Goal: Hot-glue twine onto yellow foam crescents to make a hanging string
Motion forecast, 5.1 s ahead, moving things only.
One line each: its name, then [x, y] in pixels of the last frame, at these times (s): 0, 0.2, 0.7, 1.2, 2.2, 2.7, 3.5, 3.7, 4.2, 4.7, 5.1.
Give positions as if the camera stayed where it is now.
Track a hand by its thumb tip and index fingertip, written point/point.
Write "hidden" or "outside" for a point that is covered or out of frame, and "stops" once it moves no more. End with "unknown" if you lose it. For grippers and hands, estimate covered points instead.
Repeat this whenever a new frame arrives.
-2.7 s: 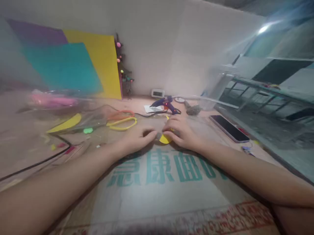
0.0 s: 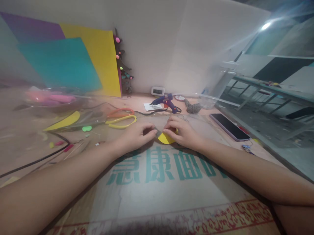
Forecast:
yellow foam crescent: [166, 139] [167, 139] [166, 139] [167, 137] [166, 138] [166, 137] [177, 132] [178, 132] [177, 136] [178, 138] [176, 129]
piece of gray twine: [159, 133] [159, 133] [159, 133] [159, 127] [159, 130] [157, 130] [156, 126] [156, 126] [157, 129] [158, 130] [155, 124]
left hand: [156, 132]/[150, 139] [156, 132]/[150, 139] [156, 132]/[151, 138] [157, 133]/[158, 120] [155, 128]/[157, 120] [156, 129]/[150, 135] [157, 125]/[150, 132] [156, 124]/[150, 133] [158, 128]/[151, 135] [159, 129]/[152, 136] [155, 123]/[150, 131]
right hand: [164, 130]/[166, 134] [164, 130]/[163, 130] [164, 132]/[165, 135] [165, 129]/[167, 133] [164, 130]/[167, 133] [166, 126]/[165, 128] [173, 117]/[171, 115] [170, 122]/[163, 116] [162, 128]/[162, 129] [162, 130]/[161, 130] [165, 131]/[165, 120]

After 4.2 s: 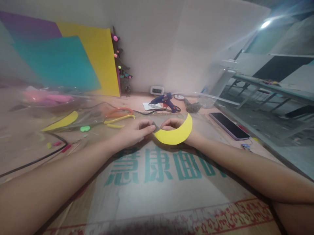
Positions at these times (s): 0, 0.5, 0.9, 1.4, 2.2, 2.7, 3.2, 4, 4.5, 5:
yellow foam crescent: [177, 136] [177, 138] [175, 128] [173, 120] [173, 115] [174, 114] [174, 114] [175, 114] [175, 113] [174, 111]
piece of gray twine: [156, 129] [157, 129] [154, 123] [153, 120] [157, 124] [155, 123] [155, 124] [155, 123] [155, 123] [153, 121]
left hand: [157, 127]/[150, 135] [158, 129]/[151, 136] [154, 122]/[149, 130] [151, 120]/[148, 126] [155, 125]/[152, 128] [153, 124]/[153, 124] [153, 122]/[151, 127] [152, 121]/[152, 124] [152, 121]/[150, 124] [150, 119]/[148, 121]
right hand: [161, 127]/[161, 129] [161, 129]/[160, 130] [164, 130]/[164, 120] [167, 128]/[166, 131] [164, 125]/[163, 130] [166, 122]/[167, 130] [166, 122]/[167, 130] [166, 121]/[169, 130] [166, 121]/[169, 130] [171, 116]/[170, 117]

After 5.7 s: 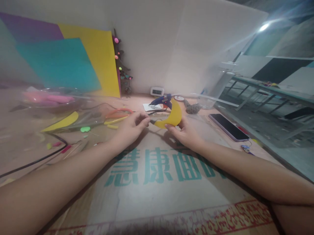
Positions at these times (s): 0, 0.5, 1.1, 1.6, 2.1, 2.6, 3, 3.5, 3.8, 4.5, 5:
yellow foam crescent: [175, 117] [174, 120] [172, 122] [171, 123] [156, 141] [155, 143] [158, 145] [159, 145] [161, 145] stops
piece of gray twine: [153, 121] [152, 122] [152, 121] [152, 121] [155, 126] [156, 128] [157, 126] [159, 129] stops
left hand: [150, 119]/[149, 122] [150, 119]/[148, 123] [150, 118]/[149, 122] [150, 117]/[145, 124] [147, 116]/[144, 124] [148, 117]/[145, 124] [151, 120]/[147, 127] [153, 121]/[150, 127] [152, 125]/[156, 121] [153, 126]/[154, 122] [154, 124]/[155, 125]
right hand: [166, 125]/[165, 117] [165, 127]/[162, 119] [165, 128]/[163, 124] [165, 129]/[165, 128] [167, 131]/[164, 130] [162, 131]/[158, 121] [165, 124]/[161, 124] [162, 129]/[161, 131] [163, 127]/[164, 133] stops

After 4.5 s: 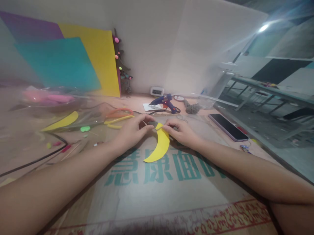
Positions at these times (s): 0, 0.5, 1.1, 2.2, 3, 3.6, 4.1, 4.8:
blue hot glue gun: [164, 100] [164, 100] [164, 100] [170, 99] [177, 123] [176, 126] stops
piece of gray twine: [159, 128] [159, 128] [158, 126] [153, 122] stops
left hand: [153, 126]/[154, 122] [154, 124]/[155, 125] [151, 120]/[149, 125] [151, 121]/[150, 127] stops
right hand: [163, 127]/[165, 133] [163, 127]/[165, 132] [165, 124]/[163, 125] [169, 108]/[170, 106] [175, 128]/[176, 130] [174, 131]/[176, 133] stops

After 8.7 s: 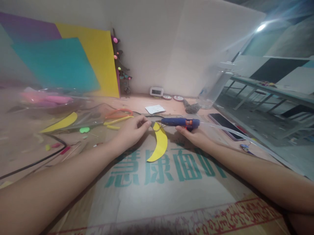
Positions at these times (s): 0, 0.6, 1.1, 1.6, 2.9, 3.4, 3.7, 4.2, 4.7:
yellow foam crescent: [161, 145] [162, 144] [162, 144] [162, 145] [163, 153] [163, 154] [164, 155] stops
blue hot glue gun: [177, 122] [190, 101] [165, 98] stops
piece of gray twine: [153, 124] [153, 125] [154, 125] [154, 125] [159, 131] stops
left hand: [151, 123]/[149, 128] [152, 123]/[149, 128] [152, 124]/[150, 129] [152, 124]/[150, 129] [155, 129]/[152, 135] [156, 130]/[153, 136] [156, 131]/[153, 136] stops
right hand: [175, 126]/[176, 127] [187, 107]/[181, 115] [164, 104]/[167, 106] [171, 107]/[173, 104] [165, 126]/[165, 129] [165, 125]/[165, 128] [165, 127]/[165, 129] stops

